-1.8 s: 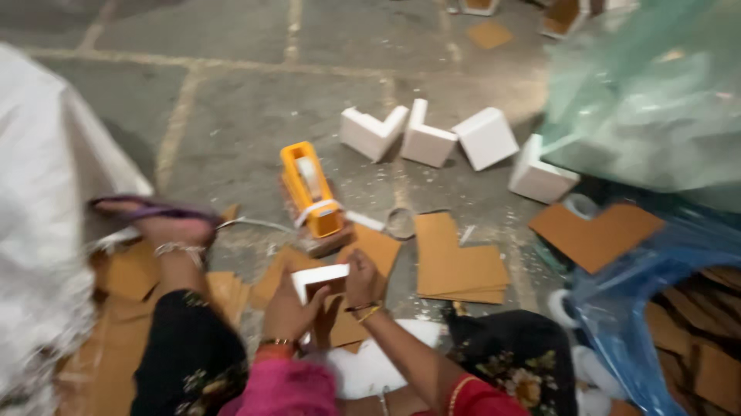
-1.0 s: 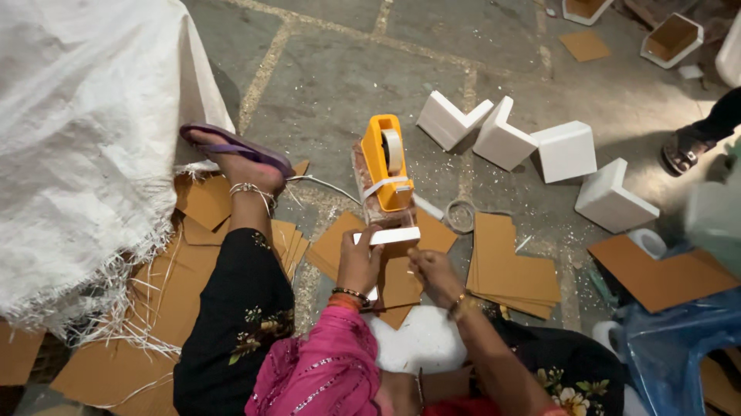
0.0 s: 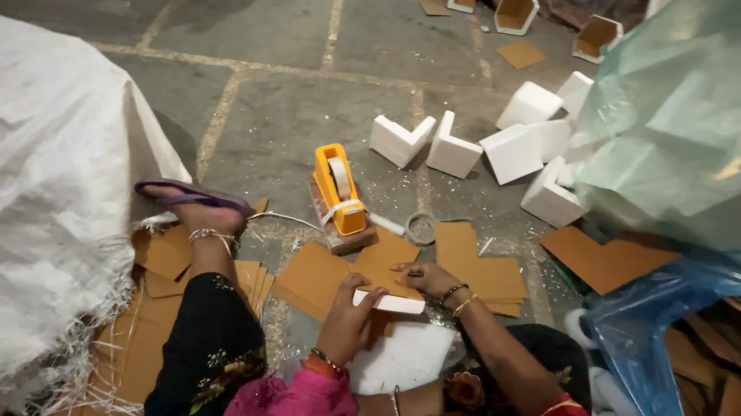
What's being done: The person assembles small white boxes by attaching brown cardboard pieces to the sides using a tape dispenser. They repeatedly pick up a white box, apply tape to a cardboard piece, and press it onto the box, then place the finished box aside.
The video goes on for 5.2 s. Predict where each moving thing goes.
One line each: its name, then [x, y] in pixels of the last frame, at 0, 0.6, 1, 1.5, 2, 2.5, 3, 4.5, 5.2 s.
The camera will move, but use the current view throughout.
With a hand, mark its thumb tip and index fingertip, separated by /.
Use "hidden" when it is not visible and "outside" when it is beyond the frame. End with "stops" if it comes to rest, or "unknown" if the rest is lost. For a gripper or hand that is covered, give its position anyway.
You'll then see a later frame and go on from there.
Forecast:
white foam corner with cardboard lining: [388, 303] [387, 300] [361, 279] [357, 276] [361, 274] [374, 296] [361, 286] [365, 275] [364, 276]
left hand: [367, 313]/[380, 289] [366, 311]/[377, 288] [313, 287]/[312, 272] [353, 273]/[354, 251] [354, 272]/[356, 250] [361, 302]/[372, 284] [319, 285]/[314, 271] [356, 266]/[354, 252] [358, 267]/[355, 253]
right hand: [399, 280]/[396, 276] [407, 269]/[397, 268] [385, 255]/[387, 239] [359, 208]/[362, 215] [368, 275]/[380, 273] [381, 275]/[377, 262] [392, 280]/[391, 266] [351, 201]/[347, 201] [358, 194]/[354, 203]

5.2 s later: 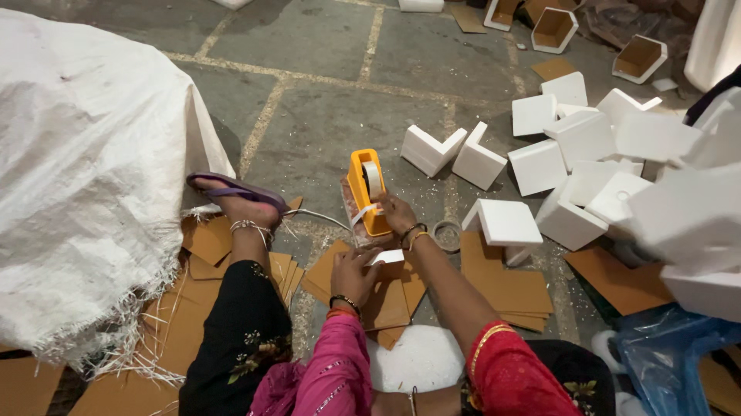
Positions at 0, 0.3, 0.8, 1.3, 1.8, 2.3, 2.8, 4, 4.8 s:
white foam corner with cardboard lining: [386, 273] [388, 270] [388, 276] [395, 289] [426, 297] [400, 310] [396, 300] [416, 291] hidden
left hand: [380, 264]/[378, 250] [381, 259]/[380, 245] [383, 269]/[380, 254] [386, 288]/[392, 271] [392, 289]/[371, 266] [367, 294]/[348, 272] [372, 289]/[365, 268] [414, 312]/[411, 281] [373, 332]/[372, 317]
right hand: [383, 195]/[378, 205] [382, 194]/[379, 202] [389, 284]/[393, 278] [396, 264]/[402, 261] [449, 271]/[430, 270] [419, 271]/[413, 267] [387, 206]/[392, 207] [428, 260]/[415, 253] [619, 87]/[609, 74]

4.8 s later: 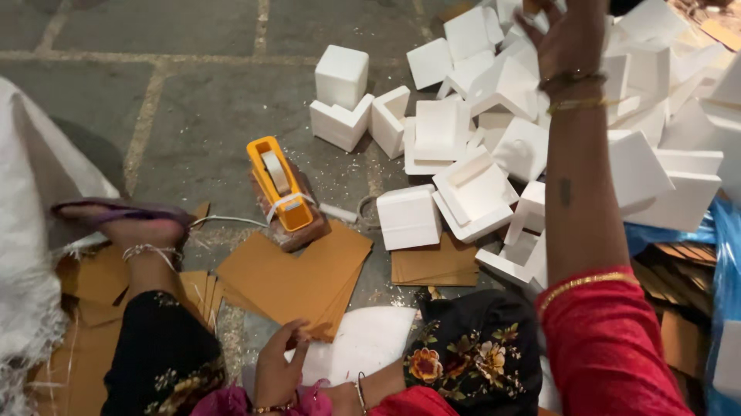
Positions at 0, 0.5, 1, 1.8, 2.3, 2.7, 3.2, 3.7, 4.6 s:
white foam corner piece: [475, 194] [475, 194] [407, 182] [287, 291] [293, 297] [298, 298] [300, 298] [303, 298] [311, 281]
L-shaped brown cardboard piece: hidden hidden hidden hidden [407, 268] [408, 264] [406, 264] [405, 242] [310, 306]
left hand: [309, 338]/[307, 322] [313, 335]/[312, 325] [251, 288]/[238, 273] [247, 273]/[234, 262] [272, 294]/[258, 271] [274, 294]/[259, 271] [275, 296]/[261, 272] [279, 294]/[265, 272] [280, 283]/[278, 269]
right hand: [507, 40]/[497, 27] [478, 170]/[472, 150] [450, 191]/[468, 168] [315, 285]/[303, 266] [405, 283]/[405, 259] [400, 294]/[396, 238] [403, 294]/[393, 236] [419, 299]/[398, 234] [324, 332]/[306, 303]

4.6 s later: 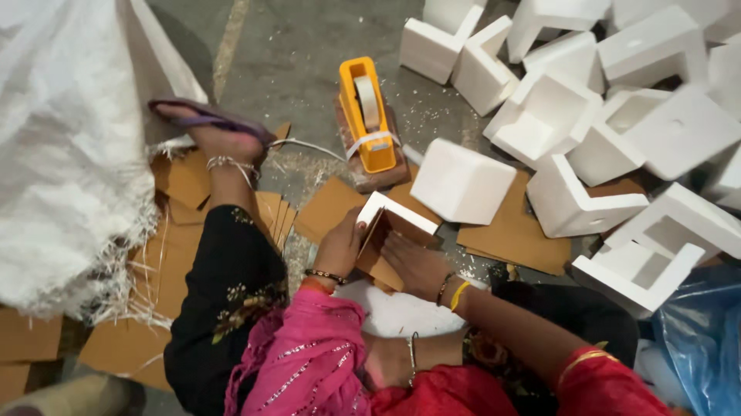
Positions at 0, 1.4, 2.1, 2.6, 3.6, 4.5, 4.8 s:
white foam corner piece: [394, 225] [368, 228] [378, 221] [381, 226] [388, 231] [403, 219] [398, 221]
L-shaped brown cardboard piece: [388, 248] [376, 256] [388, 246] [391, 253] [400, 251] [408, 254] [400, 254]
left hand: [365, 222]/[364, 206] [371, 229]/[339, 196] [375, 212]/[372, 199] [363, 229]/[378, 207] [361, 228]/[357, 206] [393, 221]/[394, 194] [386, 220]/[397, 195]
right hand: [397, 277]/[384, 245] [395, 194]/[395, 201] [404, 221]/[408, 227] [390, 184]/[392, 183] [417, 219]/[422, 203] [408, 226]/[423, 228] [395, 181]/[385, 173]

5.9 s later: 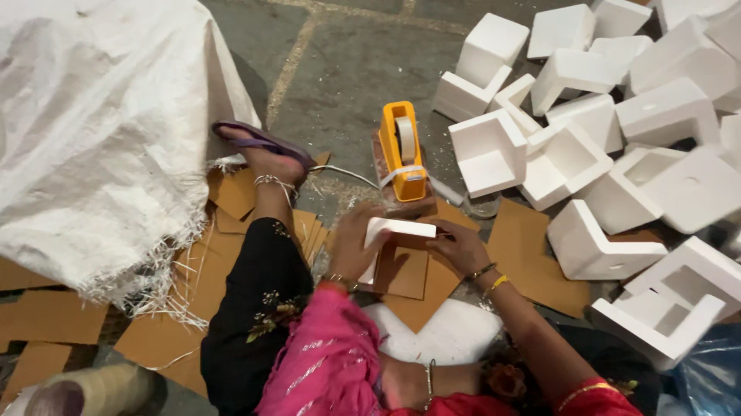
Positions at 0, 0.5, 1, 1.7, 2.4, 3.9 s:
white foam corner piece: [396, 248] [405, 228] [409, 226] [433, 271] [429, 254] [438, 238]
L-shaped brown cardboard piece: [402, 268] [409, 254] [411, 254] [422, 295] [415, 267] hidden
left hand: [384, 231]/[374, 213] [399, 220]/[400, 207] [404, 220]/[403, 206] [419, 263]/[435, 256] [413, 262]/[373, 222] [434, 231]/[419, 212]
right hand: [430, 243]/[431, 223] [416, 173]/[422, 185] [424, 235]/[439, 222] [448, 240]/[444, 233] [471, 238]/[456, 233] [431, 179]/[442, 179]

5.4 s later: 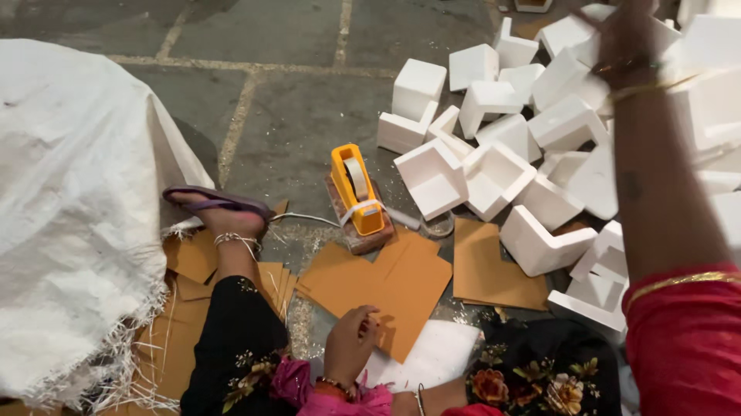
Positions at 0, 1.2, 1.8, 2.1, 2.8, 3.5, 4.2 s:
white foam corner piece: [432, 179] [385, 294] [383, 303] [386, 311] [392, 299] [389, 278] [384, 303]
L-shaped brown cardboard piece: [492, 268] [492, 268] [492, 268] [492, 268] [488, 250] [392, 302] [386, 332]
L-shaped brown cardboard piece: hidden hidden hidden hidden hidden [479, 261] [422, 258]
left hand: [372, 319]/[373, 307] [179, 187]/[196, 170] [345, 280]/[325, 281] [366, 303]/[357, 274] [371, 295]/[357, 269] [368, 281]/[361, 263] [362, 312]/[349, 277]
right hand: [540, 58]/[565, 21] [424, 300]/[412, 277] [416, 315]/[406, 288] [426, 305]/[420, 269] [465, 277]/[467, 243] [403, 335]/[383, 301] [469, 234]/[455, 234]

